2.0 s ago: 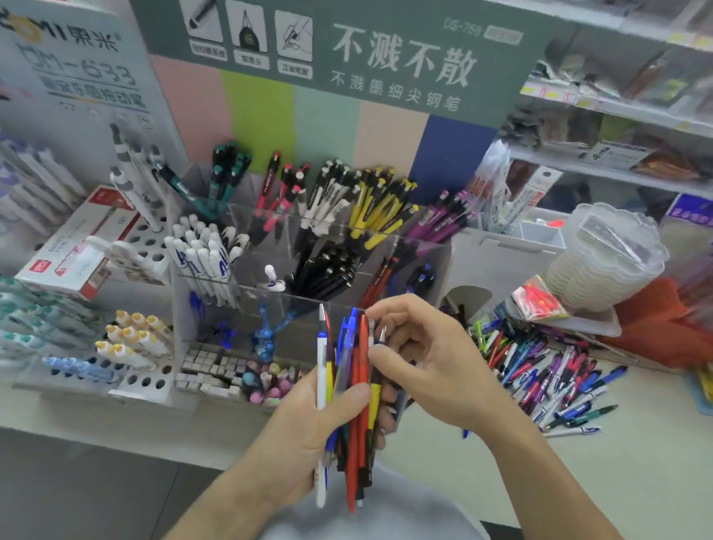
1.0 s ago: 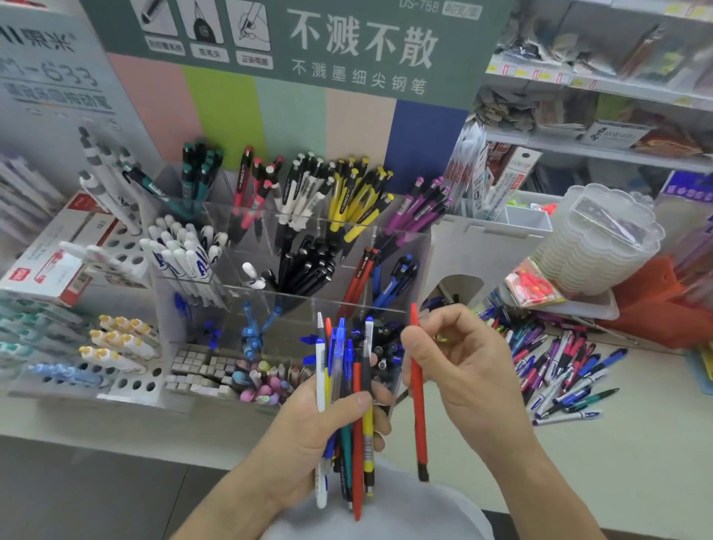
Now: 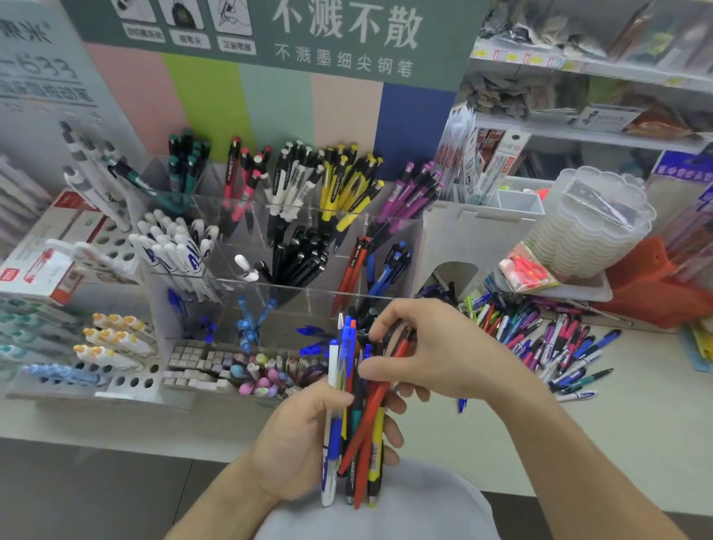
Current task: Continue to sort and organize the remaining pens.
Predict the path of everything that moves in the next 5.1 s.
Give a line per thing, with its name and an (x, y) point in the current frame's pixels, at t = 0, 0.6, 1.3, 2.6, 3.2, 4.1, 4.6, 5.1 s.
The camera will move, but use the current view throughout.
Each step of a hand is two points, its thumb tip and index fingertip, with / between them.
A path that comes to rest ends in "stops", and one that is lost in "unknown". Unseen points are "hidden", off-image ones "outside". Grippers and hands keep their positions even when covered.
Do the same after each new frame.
bunch of assorted pens: (348, 414) (345, 407) (334, 401) (349, 393) (309, 390) (329, 406) (335, 414) (317, 446)
red pen with black clip: (373, 403) (374, 395) (449, 391) (402, 418) (446, 246) (348, 272) stops
pair of red pens: (363, 440) (362, 417) (430, 364) (388, 407) (439, 259) (345, 278) stops
pair of clear blue pens: (343, 373) (346, 371) (328, 363) (323, 339) (274, 336) (314, 351) (323, 355) (325, 387)
pair of yellow and black pens: (377, 434) (377, 432) (343, 444) hidden hidden (337, 380) (342, 388) (331, 420)
pair of white pens with blue logos: (331, 423) (331, 420) (316, 414) (355, 344) (313, 345) (336, 362) (344, 368) (331, 407)
teal and black pen: (353, 434) (351, 419) (348, 403) (345, 432) (293, 436) (319, 447) (318, 454) (287, 482)
left hand: (361, 398)/(399, 392) (368, 394)/(402, 390) (369, 372)/(373, 384) (394, 372)/(391, 370) (344, 369)/(327, 387) (357, 425)/(354, 421) (359, 427)/(349, 435) (355, 442)/(340, 456)
right hand: (360, 372)/(375, 342) (361, 336)/(358, 337) (448, 343)/(435, 339) (385, 400)/(389, 374) (445, 246)/(461, 240) (353, 329)/(353, 308) (406, 281)/(399, 271) (317, 345)/(305, 342)

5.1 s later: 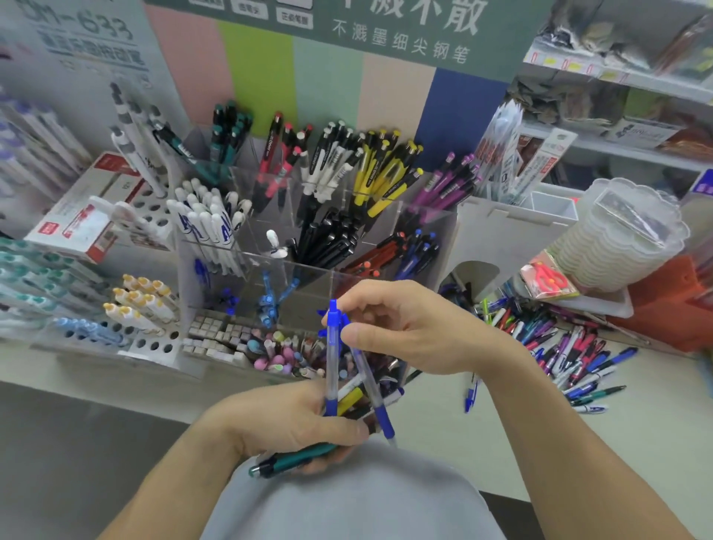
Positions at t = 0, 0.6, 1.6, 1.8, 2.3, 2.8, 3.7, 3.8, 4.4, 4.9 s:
bunch of assorted pens: (334, 423) (253, 407) (207, 399) (224, 385) (259, 363) (260, 367) (312, 276) (320, 263) (301, 255) hidden
pair of clear blue pens: (348, 367) (255, 231) (222, 294) stops
pair of yellow and black pens: (350, 400) (257, 384) (204, 405) (227, 393) (274, 364) (307, 354) (453, 144) (408, 160) (388, 170) (388, 170)
pair of white pens with blue logos: (350, 387) (257, 377) (212, 397) (229, 386) (263, 367) (260, 363) (309, 278) (318, 267) (300, 264) (252, 251)
teal and black pen: (303, 454) (242, 440) (223, 415) (246, 391) (269, 390) (292, 390) (338, 280) (349, 266) (321, 257) (240, 212)
left hand: (371, 424)/(357, 435) (291, 395)/(279, 412) (230, 373)/(254, 356) (242, 353)/(262, 330) (270, 330)/(286, 323) (258, 331)/(289, 337) (339, 250)/(358, 231) (344, 235)/(362, 222) (308, 218)/(332, 219) (252, 207)/(280, 238)
right hand: (343, 325)/(331, 322) (280, 218)/(273, 209) (219, 272)/(221, 271) (239, 381)/(266, 380) (283, 382)/(290, 367) (335, 371)/(336, 353) (444, 143)/(442, 131) (408, 160)/(404, 150) (385, 202)/(398, 211) (304, 270)/(307, 276)

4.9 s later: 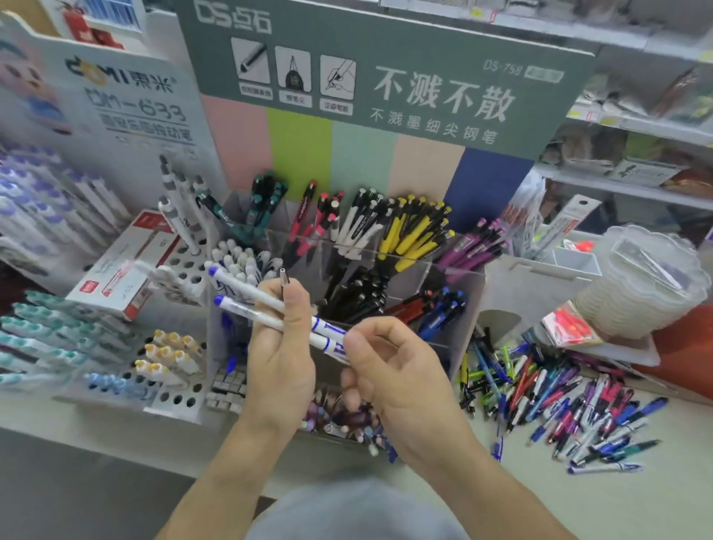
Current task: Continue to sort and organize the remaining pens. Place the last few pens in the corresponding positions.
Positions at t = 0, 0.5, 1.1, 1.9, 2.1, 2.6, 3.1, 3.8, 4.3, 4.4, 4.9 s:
pair of white pens with blue logos: (287, 314) (342, 255) (320, 272) (294, 291) (294, 291) hidden hidden hidden hidden hidden hidden
teal and black pen: (286, 287) (249, 343) (300, 289) (241, 190) (243, 193) (261, 198) hidden hidden hidden hidden hidden
handful of mixed-color pens: (515, 384) (515, 384) (515, 384) (515, 384) (515, 384) (515, 384) (515, 384) (513, 390) (507, 422) (505, 424) (507, 438)
left hand: (297, 281)/(316, 303) (255, 326)/(265, 307) (306, 276)/(307, 282) (262, 205)/(239, 152) (264, 202)/(247, 158) (368, 252)/(364, 228) (512, 428)/(484, 388) (500, 377)/(461, 372) (495, 412)/(493, 411) (495, 413)/(480, 408) (514, 455)/(498, 449)
right hand: (344, 340)/(343, 342) (356, 245)/(355, 238) (308, 321)/(320, 295) (262, 190)/(259, 177) (291, 202)/(260, 173) (460, 246)/(458, 250) (551, 447)/(597, 448) (560, 404)/(584, 415) (525, 425)/(516, 427) (514, 425)/(502, 432) (506, 458)/(500, 454)

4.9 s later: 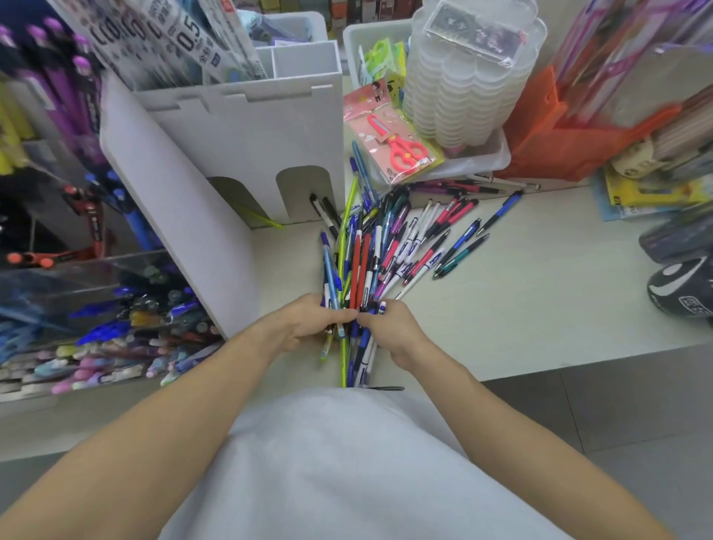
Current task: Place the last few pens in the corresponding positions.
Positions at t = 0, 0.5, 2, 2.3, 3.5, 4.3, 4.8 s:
handful of mixed-color pens: (354, 301) (340, 293) (345, 308) (342, 311) (347, 295) (346, 338) (318, 320)
bunch of lime green pens: (344, 262) (329, 291) (338, 290) (347, 288) (355, 278) (342, 332) (310, 308)
light blue pen: (330, 273) (313, 261) (323, 287) (336, 287) (340, 272) (337, 332) (295, 313)
left hand: (360, 315)/(353, 312) (352, 296)/(349, 298) (360, 323)/(364, 325) (358, 333)/(362, 315) (364, 311)/(363, 312) (364, 361)/(359, 353) (362, 324)/(373, 311)
right hand: (358, 319)/(356, 316) (345, 309)/(338, 310) (360, 296)/(351, 287) (336, 342)/(336, 313) (346, 265)/(375, 253) (334, 295)/(332, 281) (331, 263)/(328, 223)

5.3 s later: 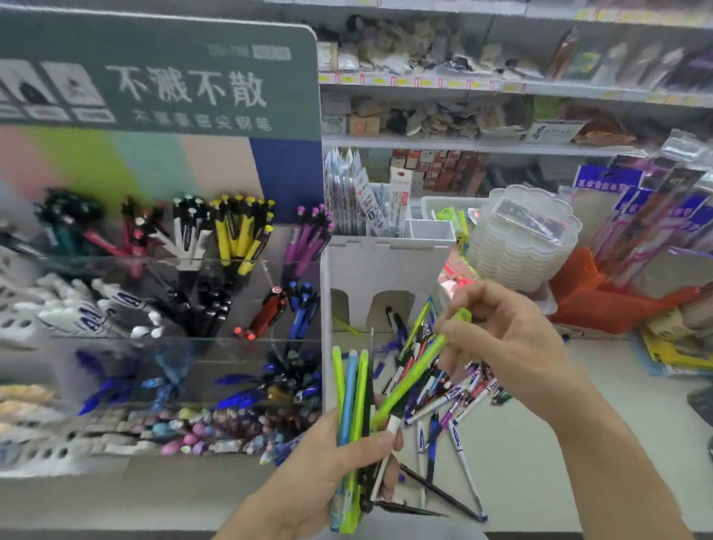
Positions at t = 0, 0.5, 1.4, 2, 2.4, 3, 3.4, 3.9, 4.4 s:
handful of mixed-color pens: (359, 434) (283, 436) (225, 452) (227, 432) (239, 442) (207, 443) (185, 440) (120, 450) (46, 457)
bunch of lime green pens: (384, 401) (267, 451) (195, 451) (216, 446) (226, 463) (258, 437) (271, 449) outside (188, 413)
light blue pen: (345, 429) (268, 438) (211, 433) (261, 402) (267, 429) (270, 420) (248, 423) (190, 410) (123, 402)
left hand: (397, 443)/(391, 414) (311, 450)/(318, 410) (226, 416)/(265, 386) (237, 435)/(282, 426) (257, 438)/(282, 418) (232, 439)/(243, 410) (231, 434)/(223, 418) (152, 431)/(171, 430) (81, 431)/(91, 431)
right hand: (438, 328)/(454, 315) (299, 486)/(304, 465) (238, 396)/(199, 376) (293, 377)/(275, 372) (271, 406)/(269, 412) (308, 394)/(306, 387) (320, 415)/(305, 405) (315, 519)/(314, 535) (225, 436)/(235, 487)

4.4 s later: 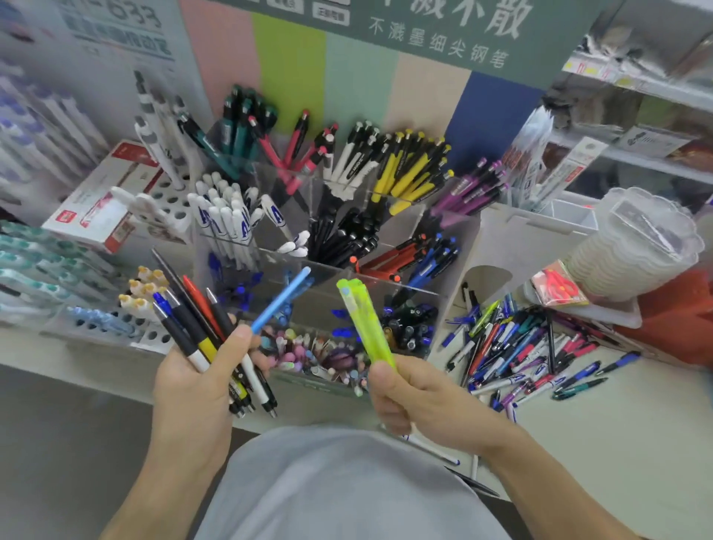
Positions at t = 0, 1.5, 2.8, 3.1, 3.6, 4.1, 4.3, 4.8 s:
handful of mixed-color pens: (212, 340) (260, 333) (224, 371) (221, 368) (208, 376) (213, 372) (219, 372) (259, 388)
bunch of lime green pens: (368, 332) (320, 447) (297, 297) stops
light blue pen: (273, 308) (326, 318) (278, 342) (267, 354) (278, 295) (271, 314) (265, 292) (255, 287)
left hand: (243, 325)/(242, 327) (304, 335)/(295, 328) (255, 355)/(255, 348) (242, 346)/(261, 344) (242, 346)/(247, 366) (230, 343)/(242, 343) (241, 343)/(252, 344) (278, 367)/(299, 347)
right hand: (373, 362)/(380, 408) (282, 433)/(294, 458) (306, 345)/(295, 305) (293, 328)/(285, 319) (290, 285)/(296, 270) (279, 321)/(268, 289) (269, 283)/(263, 261) (267, 345)/(273, 321)

